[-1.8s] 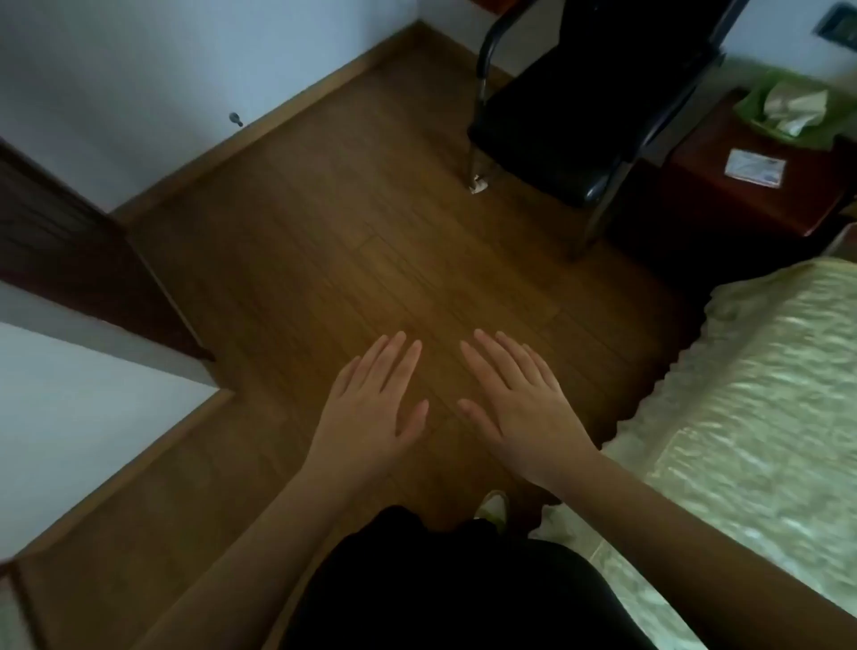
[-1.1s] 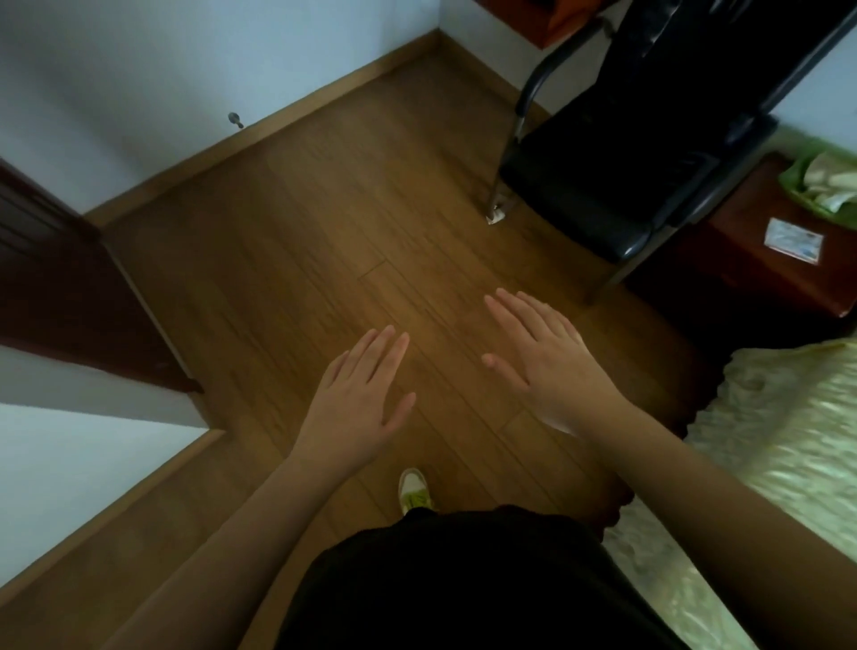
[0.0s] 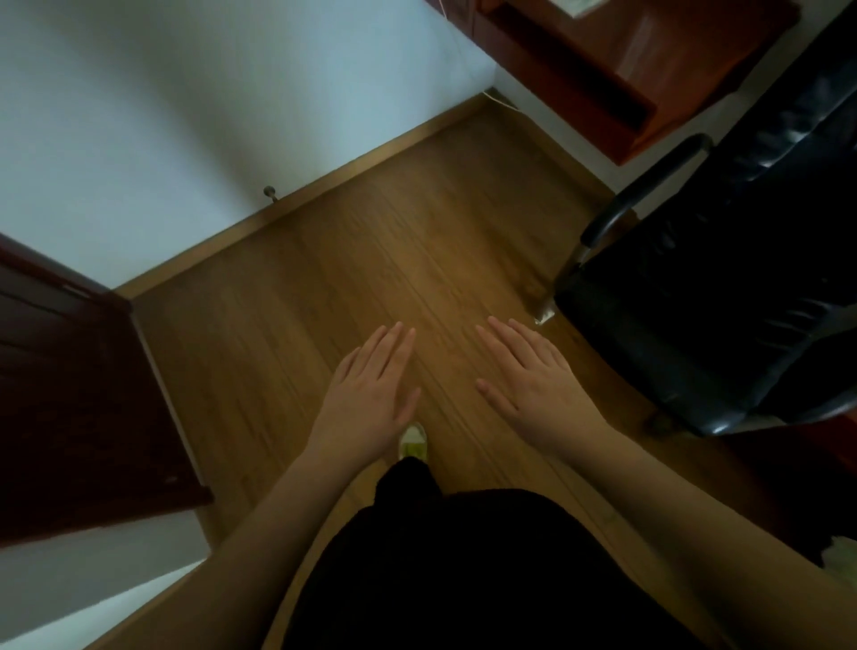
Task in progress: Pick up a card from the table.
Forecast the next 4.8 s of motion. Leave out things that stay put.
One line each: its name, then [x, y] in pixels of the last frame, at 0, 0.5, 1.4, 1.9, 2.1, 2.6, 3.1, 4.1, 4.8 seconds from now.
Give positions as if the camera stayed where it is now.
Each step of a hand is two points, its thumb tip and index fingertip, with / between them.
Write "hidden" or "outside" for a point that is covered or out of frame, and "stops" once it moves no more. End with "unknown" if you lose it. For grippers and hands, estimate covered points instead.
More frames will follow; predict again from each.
plastic-wrapped printed card with red stripe: [578, 4] [578, 4] [578, 4] [578, 4] [578, 4] [578, 4] [582, 3] outside outside
left hand: [418, 386]/[409, 328] [395, 215]/[397, 170] [489, 27]/[490, 3] outside outside outside outside outside outside
right hand: [475, 378]/[478, 320] [425, 202]/[444, 168] [517, 18]/outside outside outside outside outside outside outside

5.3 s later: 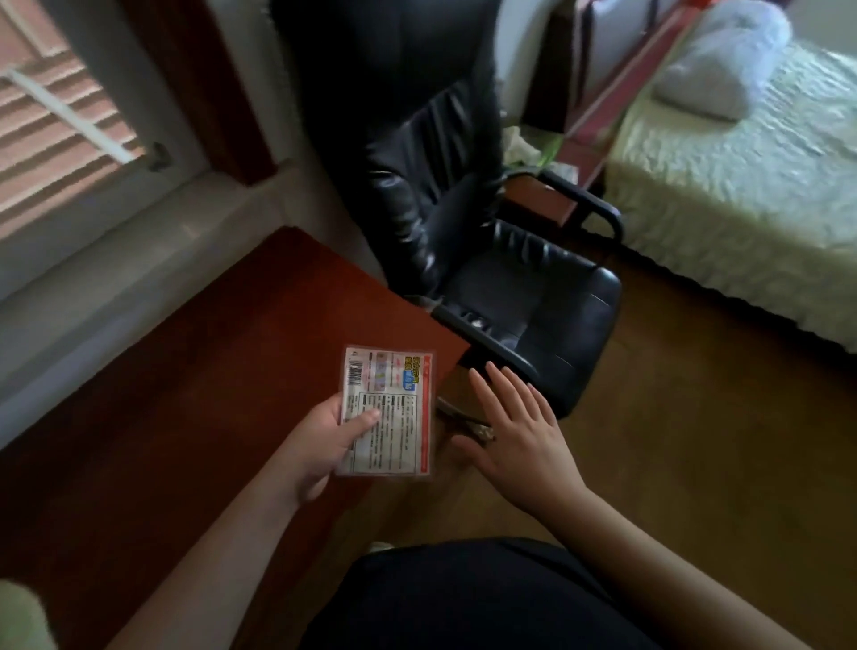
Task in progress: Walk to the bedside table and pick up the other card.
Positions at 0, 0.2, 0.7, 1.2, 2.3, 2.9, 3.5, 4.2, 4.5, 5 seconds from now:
plastic-wrapped printed card with red stripe: [387, 411] [468, 404] [625, 414] [727, 363] [798, 234] [700, 160] [641, 132] [613, 101] [593, 127] [573, 150]
left hand: [375, 413]/[381, 402] [461, 401]/[465, 393] [632, 410]/[632, 400] [741, 355]/[734, 354] [808, 221]/[805, 219] [705, 151]/[705, 148] [643, 124]/[643, 121] [612, 97]/[613, 87] [591, 121]/[588, 118] [571, 148]/[568, 143]
right hand: [453, 434]/[476, 369] [554, 441]/[581, 379] [755, 462]/[790, 415] [834, 417]/outside outside [782, 147]/[775, 123] [701, 106]/[688, 89] [626, 117]/[614, 119] [594, 149]/[586, 152] [549, 177]/[570, 179]

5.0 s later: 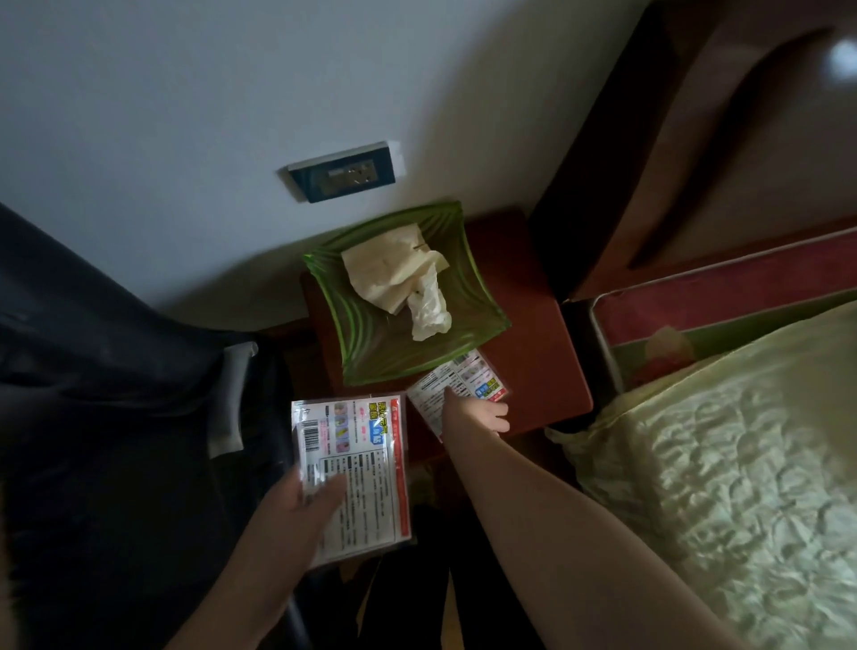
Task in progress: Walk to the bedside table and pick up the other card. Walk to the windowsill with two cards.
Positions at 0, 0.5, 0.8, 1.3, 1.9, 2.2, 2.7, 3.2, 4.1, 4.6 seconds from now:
plastic-wrapped printed card with red stripe: [352, 477] [350, 487] [358, 511] [395, 626] outside outside outside hidden hidden hidden
plastic-wrapped printed card with red stripe: [458, 393] [462, 395] [477, 433] [626, 619] outside outside outside hidden hidden hidden
left hand: [343, 475]/[352, 456] [339, 492]/[353, 469] [346, 506]/[352, 491] [380, 621]/[398, 610] outside outside outside unknown
right hand: [446, 384]/[497, 409] [453, 383]/[469, 404] [482, 428]/[488, 424] [631, 615]/[629, 581] outside outside outside unknown

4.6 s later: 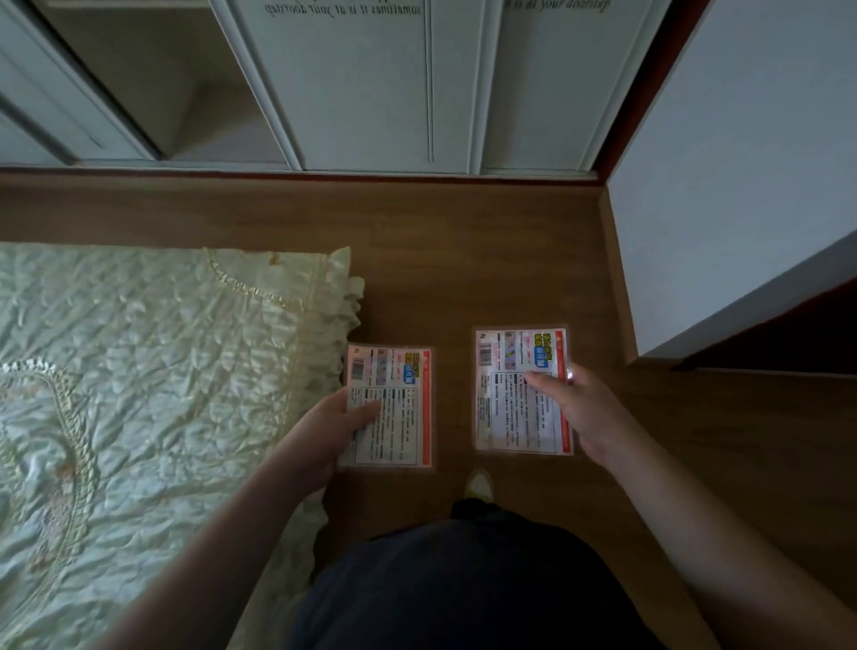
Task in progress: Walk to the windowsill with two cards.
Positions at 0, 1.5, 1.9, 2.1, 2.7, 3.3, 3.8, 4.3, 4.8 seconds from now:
plastic-wrapped printed card with red stripe: [388, 406] [288, 77] [258, 52] [227, 53] [121, 52] [34, 21] outside outside outside
plastic-wrapped printed card with red stripe: [522, 391] [382, 55] [344, 25] [306, 20] [184, 15] outside [25, 10] outside outside
left hand: [379, 403]/[389, 398] [278, 74]/[284, 76] [252, 53]/[254, 50] [223, 55]/[224, 54] [115, 50]/[117, 55] [28, 14]/[35, 30] outside outside outside
right hand: [526, 372]/[522, 367] [380, 41]/[379, 50] [339, 14]/[339, 23] [300, 12]/[297, 15] [173, 5]/[175, 15] outside [15, 3]/[21, 12] outside outside

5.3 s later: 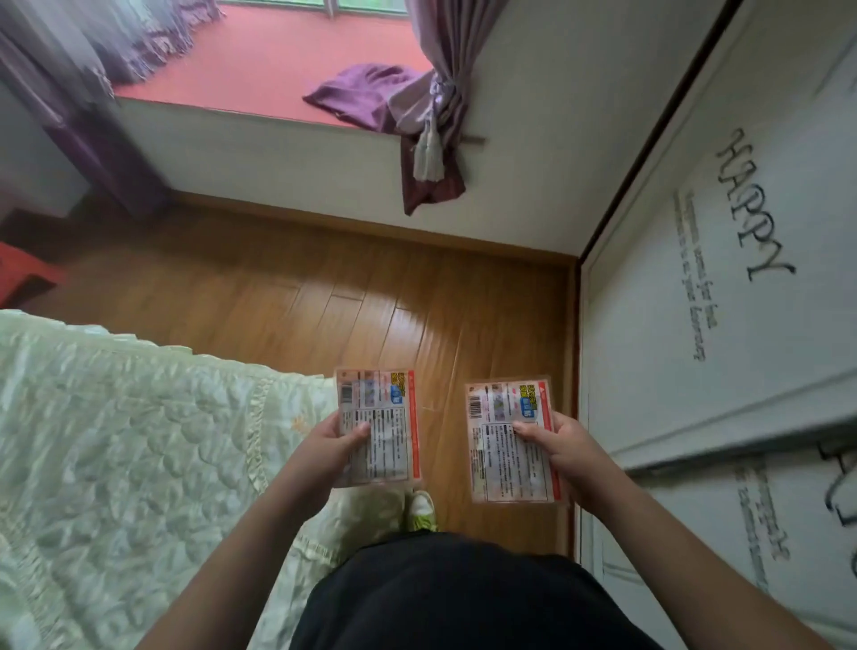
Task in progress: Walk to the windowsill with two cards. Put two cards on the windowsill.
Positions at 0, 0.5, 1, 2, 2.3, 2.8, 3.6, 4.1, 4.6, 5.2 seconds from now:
plastic-wrapped printed card with red stripe: [378, 426] [383, 303] [391, 217] [204, 179] [179, 161] [130, 101] [41, 72] [56, 35] [96, 20] [133, 20]
plastic-wrapped printed card with red stripe: [513, 441] [499, 304] [492, 193] [293, 126] [258, 114] [206, 76] [117, 54] [129, 35] [140, 16] [131, 17]
left hand: [366, 428]/[376, 420] [375, 304]/[381, 300] [385, 219]/[389, 217] [198, 181]/[197, 173] [173, 162]/[172, 156] [123, 100]/[124, 97] [31, 70]/[36, 71] [47, 38]/[47, 27] [89, 22]/[95, 15] [128, 15]/[136, 20]
right hand: [512, 427]/[508, 421] [498, 291]/[495, 292] [489, 183]/[487, 186] [287, 116]/[284, 119] [252, 105]/[250, 109] [200, 68]/[198, 73] [110, 43]/[114, 51] [132, 27]/[129, 30] [143, 8]/[143, 13] [138, 14]/[142, 12]

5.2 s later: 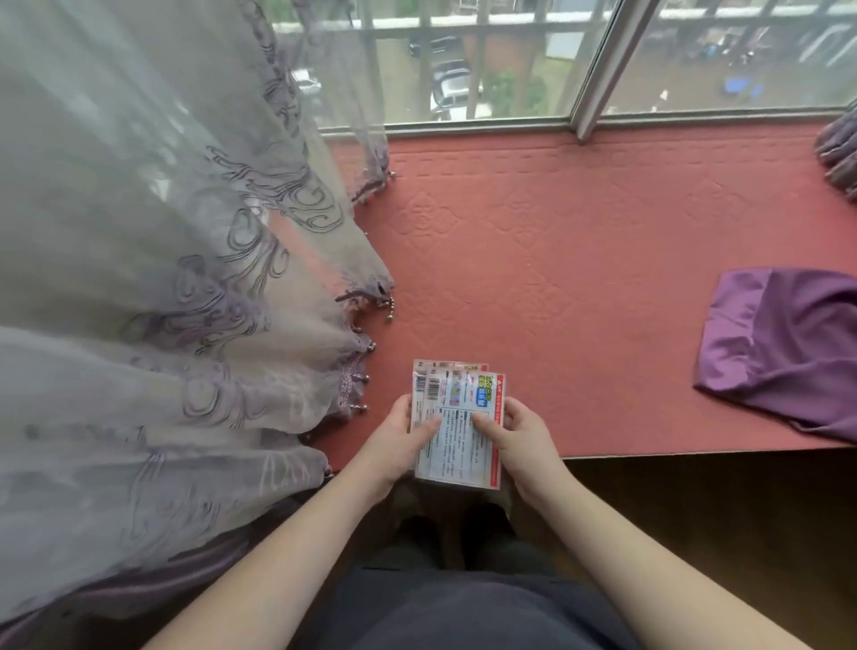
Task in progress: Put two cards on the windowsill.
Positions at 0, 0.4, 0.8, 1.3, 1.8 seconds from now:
plastic-wrapped printed card with red stripe: [462, 429] [464, 404] [448, 415] [429, 417] [425, 417]
left hand: [437, 413]/[436, 399] [443, 409]/[450, 386] [428, 416]/[429, 400] [399, 408]/[400, 406] [395, 407]/[397, 409]
right hand: [474, 414]/[473, 401] [497, 382]/[509, 373] [475, 406]/[473, 409] [452, 406]/[451, 408] [450, 407]/[452, 407]

